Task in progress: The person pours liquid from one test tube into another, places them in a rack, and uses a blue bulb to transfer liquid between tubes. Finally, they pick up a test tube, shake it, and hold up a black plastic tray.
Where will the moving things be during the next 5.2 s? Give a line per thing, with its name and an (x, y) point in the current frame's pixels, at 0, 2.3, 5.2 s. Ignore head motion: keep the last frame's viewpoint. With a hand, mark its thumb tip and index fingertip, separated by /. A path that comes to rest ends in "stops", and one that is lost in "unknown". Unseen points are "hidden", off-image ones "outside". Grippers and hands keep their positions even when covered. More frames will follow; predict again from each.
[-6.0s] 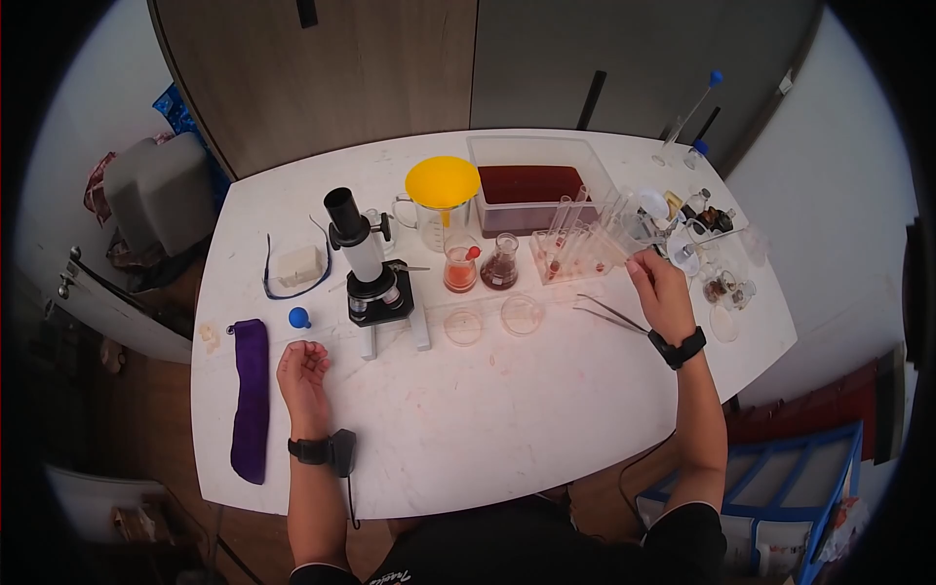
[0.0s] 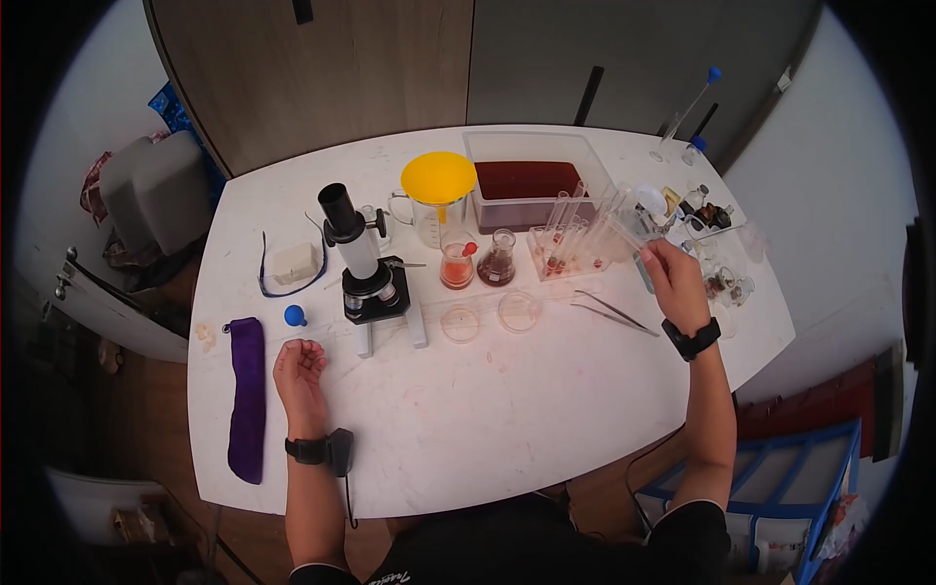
right hand: (647, 252)/(648, 255) (649, 248)/(650, 250) (655, 234)/(658, 235)

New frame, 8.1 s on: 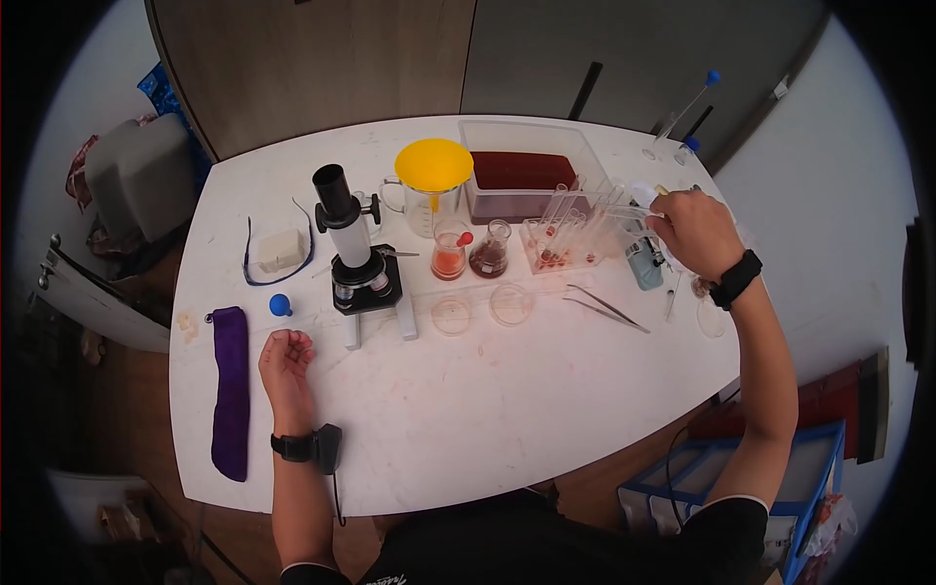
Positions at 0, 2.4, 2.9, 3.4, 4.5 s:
right hand: (656, 221)/(663, 220) (659, 223)/(667, 222) (661, 228)/(666, 223) (654, 238)/(649, 239) (628, 248)/(628, 248)

